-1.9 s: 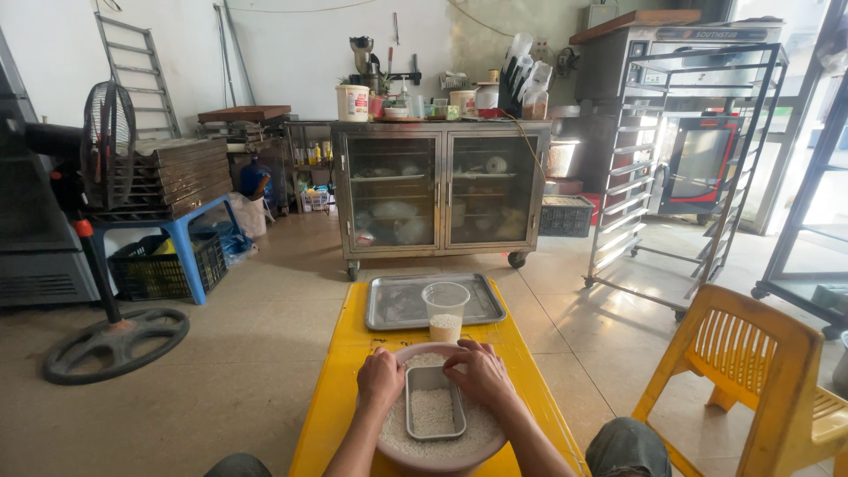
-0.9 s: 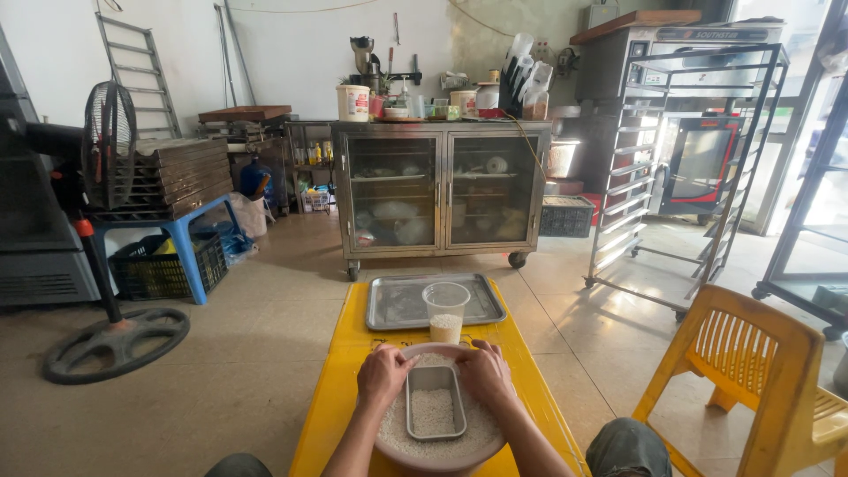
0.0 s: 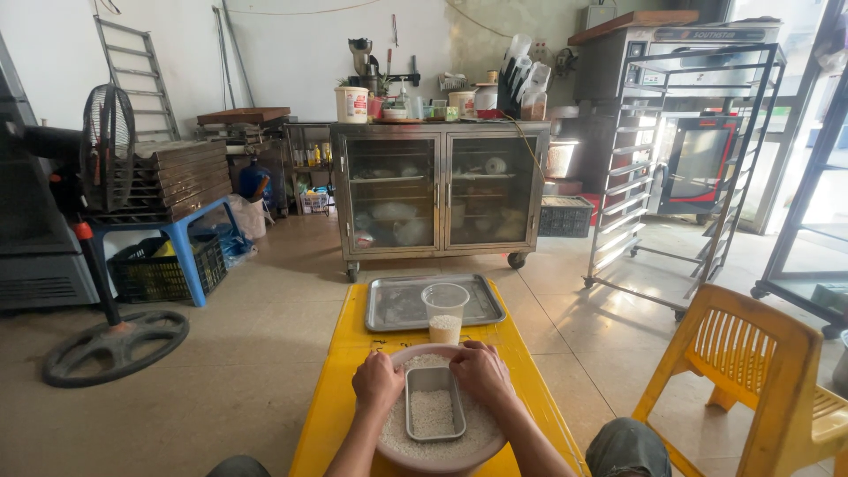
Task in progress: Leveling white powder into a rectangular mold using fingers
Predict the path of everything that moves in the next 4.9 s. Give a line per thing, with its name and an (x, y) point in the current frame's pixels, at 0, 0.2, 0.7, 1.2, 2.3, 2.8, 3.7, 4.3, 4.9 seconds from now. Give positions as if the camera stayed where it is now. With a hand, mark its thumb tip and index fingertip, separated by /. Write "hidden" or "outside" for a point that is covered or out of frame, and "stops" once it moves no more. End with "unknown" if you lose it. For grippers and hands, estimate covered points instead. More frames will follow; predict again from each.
left hand: (401, 370)/(386, 366) (399, 368)/(387, 366) (396, 366)/(387, 368) (414, 361)/(402, 365) (399, 376)/(393, 380) (404, 375)/(399, 377) (403, 374)/(400, 377) (403, 380)/(401, 382) (416, 384)/(410, 384)
right hand: (455, 365)/(449, 357) (449, 369)/(448, 365) (461, 358)/(457, 356) (460, 368)/(458, 366) (453, 377)/(452, 372) (465, 375)/(465, 368) (463, 371)/(464, 365) (461, 372)/(461, 366) (461, 381)/(459, 381)

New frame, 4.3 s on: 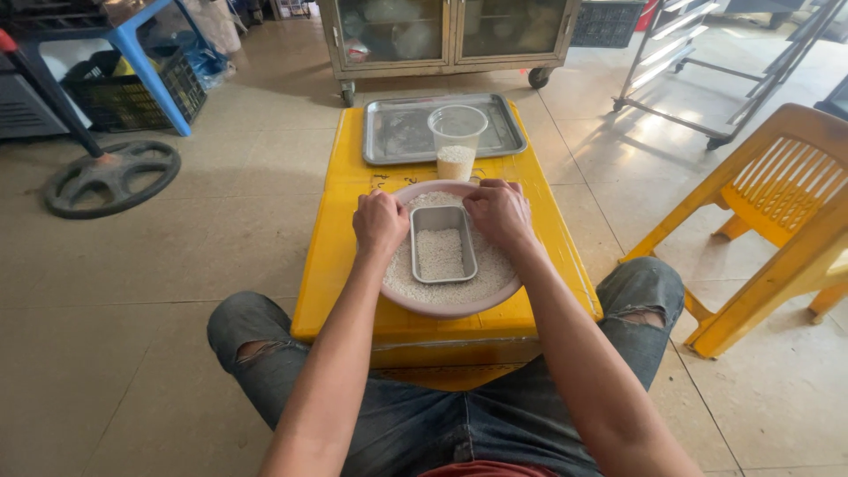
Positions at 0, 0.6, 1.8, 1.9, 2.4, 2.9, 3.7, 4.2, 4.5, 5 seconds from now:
left hand: (402, 211)/(400, 213) (417, 215)/(410, 215) (419, 205)/(407, 206) (415, 205)/(411, 206) (435, 218)/(432, 223) (420, 214)/(409, 220) (434, 212)/(429, 213) (421, 206)/(415, 208) (416, 208)/(412, 209) (410, 203)/(403, 204)
right hand: (466, 204)/(466, 197) (465, 213)/(462, 213) (478, 213)/(472, 205) (484, 208)/(479, 199) (486, 217)/(481, 213) (487, 215)/(481, 212) (474, 208)/(476, 198) (481, 220)/(481, 210) (484, 214)/(486, 209) (467, 206)/(469, 200)

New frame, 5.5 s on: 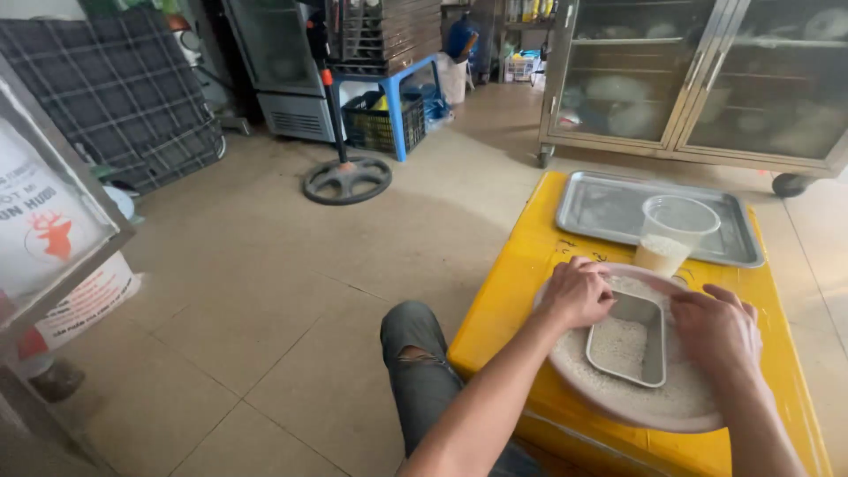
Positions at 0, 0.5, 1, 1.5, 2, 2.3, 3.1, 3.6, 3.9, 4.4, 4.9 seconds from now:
left hand: (610, 302)/(606, 308) (589, 281)/(580, 282) (562, 273)/(557, 272) (568, 278)/(566, 274) (582, 293)/(576, 290) (559, 283)/(555, 280) (560, 278)/(556, 278) (576, 288)/(572, 287) (564, 275)/(561, 273) (559, 281)/(557, 280) (582, 288)/(578, 287)
right hand: (679, 306)/(672, 297) (669, 316)/(669, 310) (646, 315)/(645, 307) (645, 302)/(643, 294) (637, 311)/(638, 307) (637, 303)/(640, 299) (635, 300)/(635, 295) (633, 309)/(634, 305) (641, 306)/(644, 304) (630, 303)/(632, 300) (633, 308)/(634, 305)

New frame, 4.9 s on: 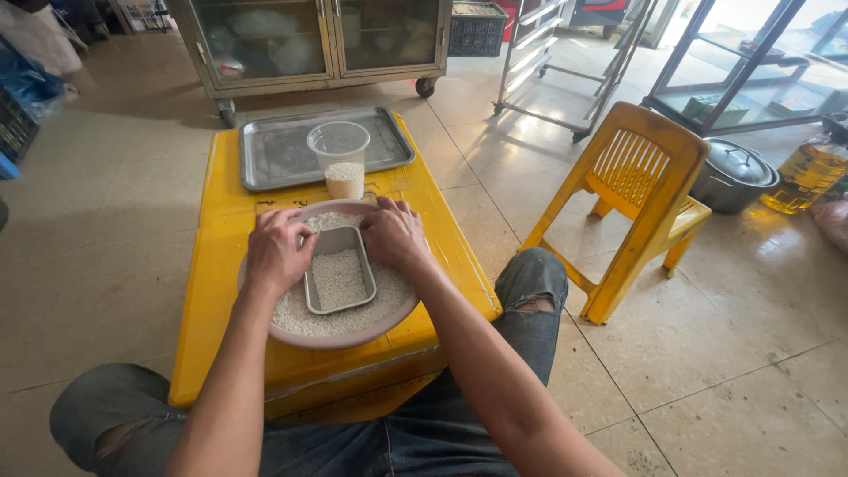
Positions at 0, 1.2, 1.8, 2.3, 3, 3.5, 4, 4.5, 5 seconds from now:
left hand: (311, 237)/(307, 238) (295, 234)/(289, 234) (304, 231)/(299, 234) (291, 241)/(290, 242) (300, 232)/(294, 233) (299, 230)/(295, 230) (287, 240)/(288, 240) (310, 242)/(309, 244) (291, 242)/(288, 243)

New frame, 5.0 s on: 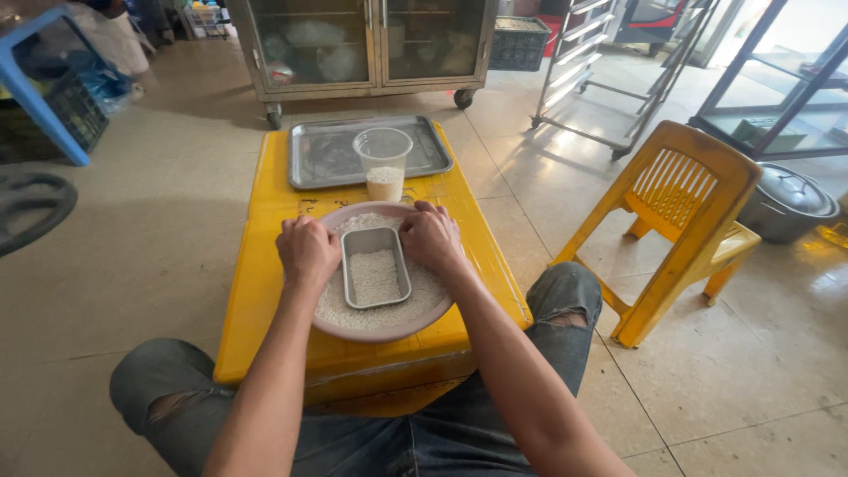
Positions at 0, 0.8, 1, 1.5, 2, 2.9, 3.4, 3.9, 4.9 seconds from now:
left hand: (331, 238)/(328, 239) (337, 231)/(335, 233) (345, 233)/(345, 236) (349, 237)/(349, 239) (335, 234)/(335, 235) (342, 234)/(340, 234) (343, 234)/(341, 234) (345, 236)/(343, 234) (346, 213)/(332, 223)
right hand: (400, 234)/(400, 231) (402, 226)/(399, 220) (391, 236)/(389, 231) (397, 234)/(396, 231) (401, 234)/(400, 231) (397, 236)/(396, 232) (401, 234)/(399, 231) (400, 228)/(401, 225) (415, 176)/(415, 174)

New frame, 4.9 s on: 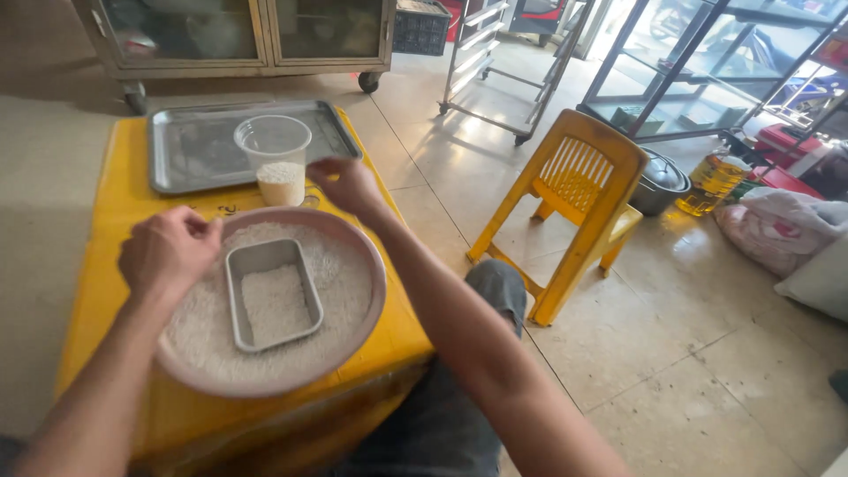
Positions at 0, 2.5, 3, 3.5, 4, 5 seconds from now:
right hand: (308, 171)/(309, 169) (390, 207)/(394, 192) (351, 192)/(361, 169) (351, 170)/(346, 168) (297, 193)/(290, 190) (297, 220)/(298, 217)

